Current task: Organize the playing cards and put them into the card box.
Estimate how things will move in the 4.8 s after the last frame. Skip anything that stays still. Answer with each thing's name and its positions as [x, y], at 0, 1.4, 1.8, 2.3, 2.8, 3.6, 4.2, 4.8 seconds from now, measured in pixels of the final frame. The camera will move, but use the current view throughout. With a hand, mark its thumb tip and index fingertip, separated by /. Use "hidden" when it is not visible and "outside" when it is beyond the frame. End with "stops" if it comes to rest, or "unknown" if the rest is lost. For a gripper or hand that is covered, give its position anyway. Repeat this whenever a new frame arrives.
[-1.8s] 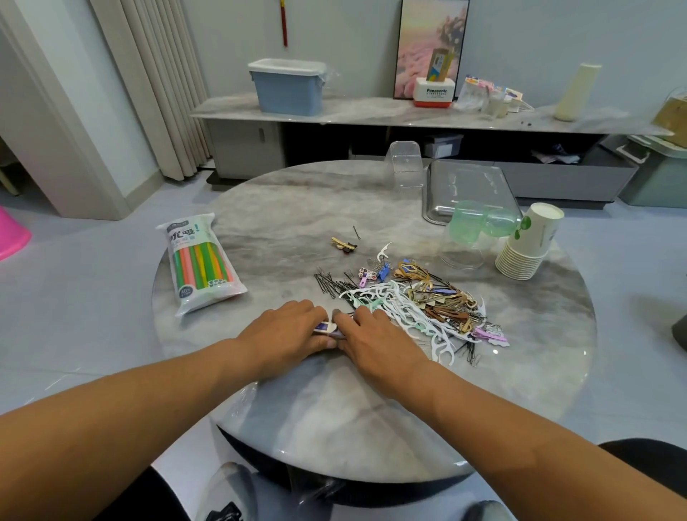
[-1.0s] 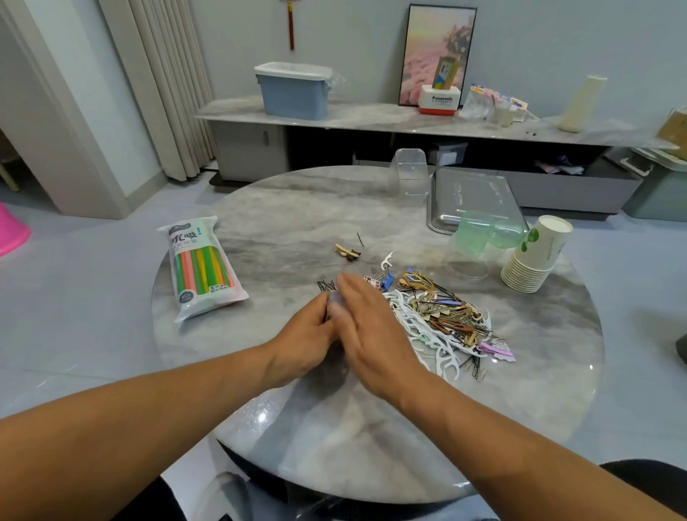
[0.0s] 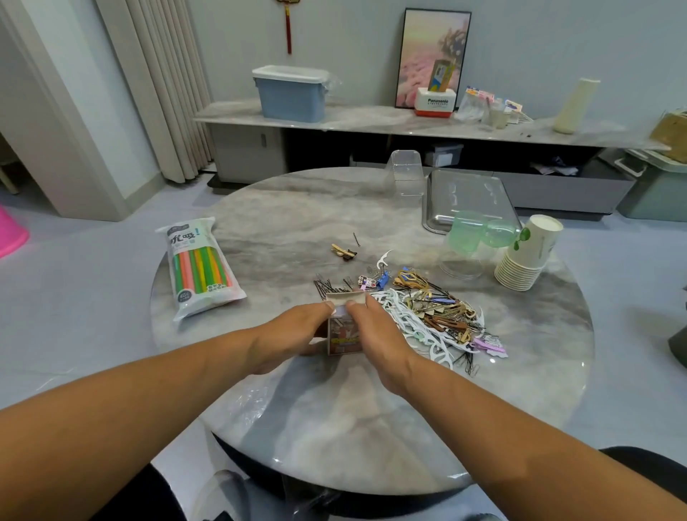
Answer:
left hand: [332, 304]/[353, 314] [339, 317]/[345, 299] [338, 306]/[345, 301] [338, 309]/[344, 302] [334, 303]/[344, 302] [330, 325]/[345, 293] [361, 353]/[347, 326] [353, 342]/[346, 329]
right hand: [351, 300]/[335, 300] [365, 295]/[353, 285] [360, 305]/[353, 292] [357, 308]/[358, 304] [350, 311]/[357, 303] [346, 313]/[353, 305] [343, 318]/[355, 315] [337, 319]/[336, 319]

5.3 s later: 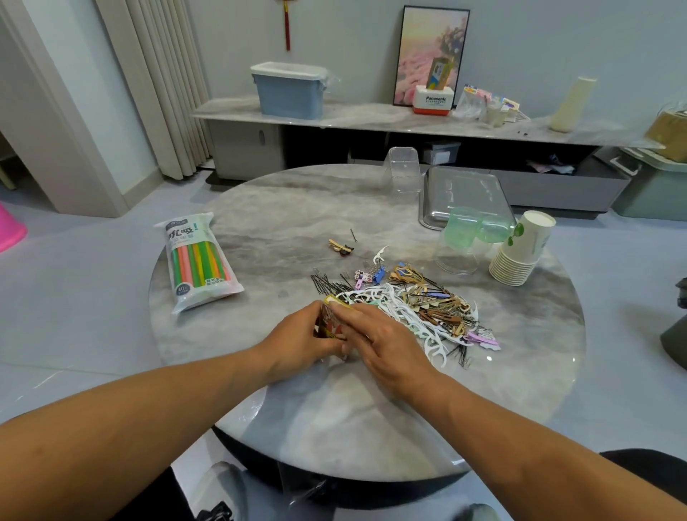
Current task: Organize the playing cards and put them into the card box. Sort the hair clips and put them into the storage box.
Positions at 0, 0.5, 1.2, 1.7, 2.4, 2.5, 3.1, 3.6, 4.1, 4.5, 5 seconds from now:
pack of playing cards: [331, 320] [282, 296] [275, 271] [258, 275] stops
pile of hair clips and floss picks: [419, 308] [419, 308] [423, 287] [407, 296] [369, 288] [366, 292] [360, 314] [361, 325] [364, 360] [367, 354] [361, 357]
pink hair clip: [481, 338] [481, 338] [481, 338] [481, 338] [481, 338] [481, 338] [481, 338] [481, 338] [436, 341] [404, 343] [402, 345]
left hand: [350, 347]/[341, 321] [276, 289]/[278, 292] [289, 291]/[302, 285] [360, 281]/[343, 258] [356, 281]/[358, 264] [352, 274]/[352, 260] [360, 224]/[359, 218] [363, 255]/[374, 252] [358, 298]/[372, 285] [346, 316]/[352, 296] [357, 261]/[356, 248]
right hand: [346, 326]/[332, 299] [373, 294]/[378, 270] [373, 300]/[374, 276] [445, 299]/[467, 290] [370, 290]/[367, 274] [376, 281]/[372, 268] [384, 246]/[397, 238] [380, 261]/[373, 250] [380, 302]/[370, 287] [423, 322]/[414, 306] [418, 286]/[415, 274]

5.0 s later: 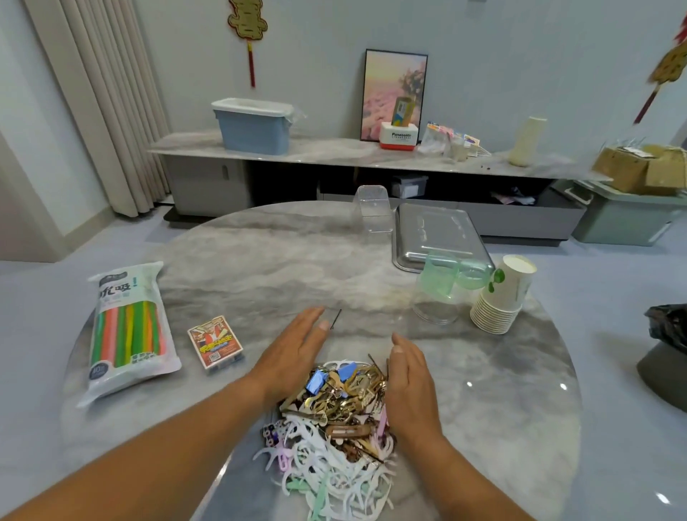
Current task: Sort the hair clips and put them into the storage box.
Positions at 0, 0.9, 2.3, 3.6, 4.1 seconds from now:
clear ribbed storage box: [374, 208] [374, 208] [296, 218] [336, 344] [336, 344]
left hand: [326, 323]/[325, 304] [325, 309]/[324, 287] [315, 214]/[307, 235] [292, 400]/[276, 392] [302, 402]/[289, 395]
right hand: [397, 349]/[392, 332] [378, 314]/[380, 297] [327, 231]/[308, 235] [352, 464]/[342, 414] [365, 410]/[362, 404]

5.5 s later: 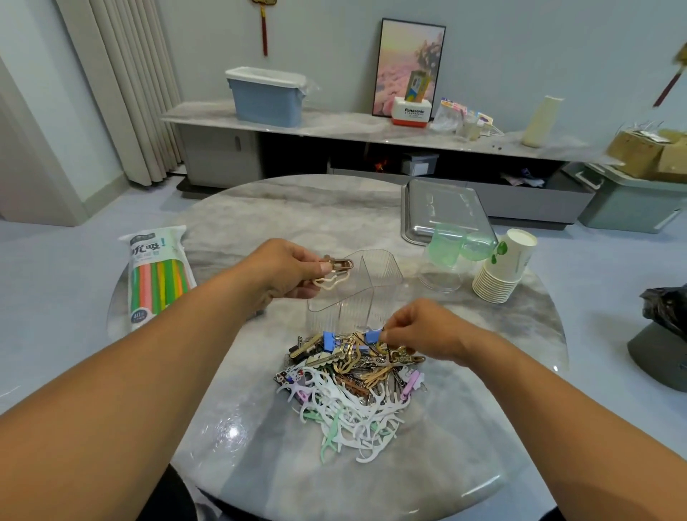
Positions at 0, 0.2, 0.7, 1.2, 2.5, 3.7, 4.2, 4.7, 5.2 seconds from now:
gold outline hair clip: [334, 273] [342, 279] [347, 297] [353, 315] [353, 315] hidden hidden hidden hidden
gold loop hair clip: hidden hidden hidden [397, 336] [355, 274] hidden hidden hidden hidden
slim gold hair clip: hidden hidden hidden [317, 359] [331, 309] hidden hidden hidden hidden
gold and black hair clip: [306, 346] [306, 346] [306, 346] [306, 346] [306, 346] [304, 331] [346, 265] hidden hidden
left hand: [329, 270]/[324, 269] [334, 274]/[330, 276] [345, 275]/[340, 271] [322, 344]/[310, 343] [310, 312]/[313, 305] [296, 338]/[294, 327] [327, 295]/[328, 268] [315, 356]/[319, 344] [326, 353]/[332, 341]
right hand: [379, 335]/[383, 344] [396, 348]/[409, 353] [413, 363]/[388, 335] [398, 346]/[402, 343] [361, 258]/[362, 261] [362, 252]/[358, 256] [346, 262]/[350, 258] [353, 333]/[340, 327] [350, 333]/[352, 337]

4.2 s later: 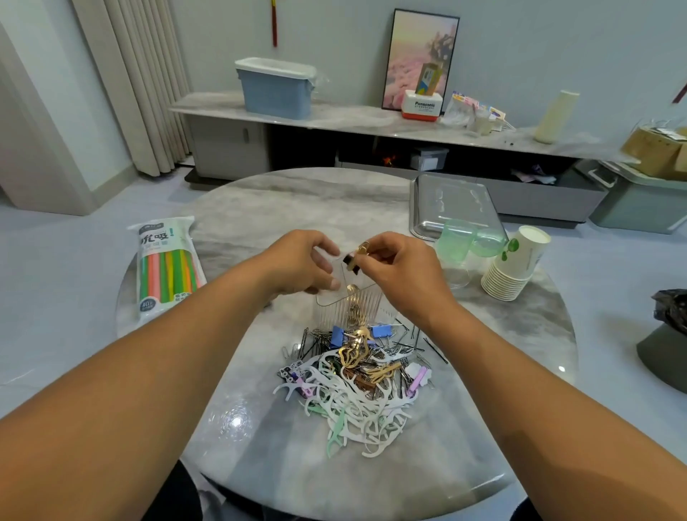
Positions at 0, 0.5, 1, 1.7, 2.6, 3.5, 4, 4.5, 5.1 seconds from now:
bunch of gold and blue hair clips: hidden hidden hidden hidden hidden [341, 311] [344, 314] [354, 301] [343, 303]
left hand: [335, 288]/[336, 261] [322, 349]/[325, 337] [333, 347]/[338, 334] [343, 344]/[345, 328] [342, 347]/[338, 342] [339, 322]/[343, 310] [336, 324]/[340, 303] [357, 329]/[363, 325] [333, 315]/[338, 325]
right hand: [356, 255]/[359, 251] [360, 327]/[348, 321] [357, 327]/[359, 331] [378, 281]/[375, 285] [378, 337]/[390, 340] [364, 340]/[363, 334] [371, 333]/[369, 316] [358, 310]/[356, 310] [365, 375]/[374, 368]

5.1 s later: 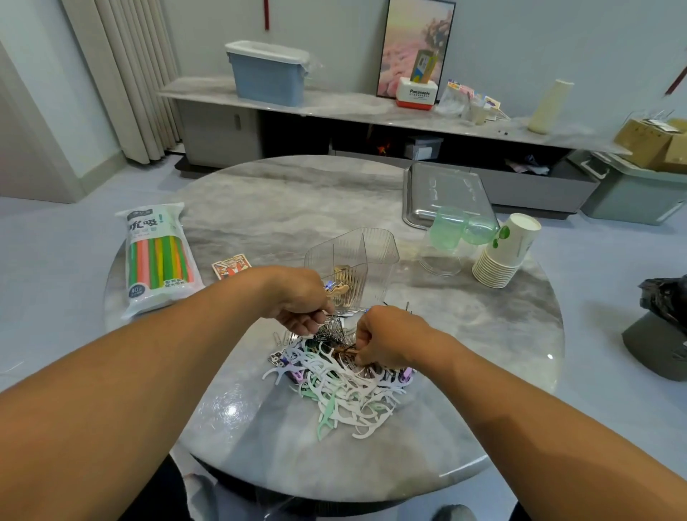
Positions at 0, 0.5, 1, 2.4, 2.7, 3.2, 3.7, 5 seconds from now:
bunch of gold and blue hair clips: [335, 289] [341, 287] [350, 294] [350, 282] [340, 281] [333, 273] [330, 273] [335, 247]
pink hair clip: [407, 374] [407, 374] [407, 374] [407, 374] [409, 373] [411, 357] hidden [356, 224]
left hand: [324, 300]/[330, 310] [333, 297]/[341, 306] [361, 311]/[358, 318] [370, 299]/[366, 304] [350, 294]/[346, 296] [350, 294]/[347, 286] [346, 293]/[344, 286] [349, 250]/[351, 242]
right hand: [356, 360]/[365, 353] [370, 306]/[373, 308] [357, 288]/[365, 289] [358, 278]/[362, 280] [403, 367]/[416, 348] [409, 350]/[409, 349] [415, 340]/[411, 333] [371, 221]/[367, 214]

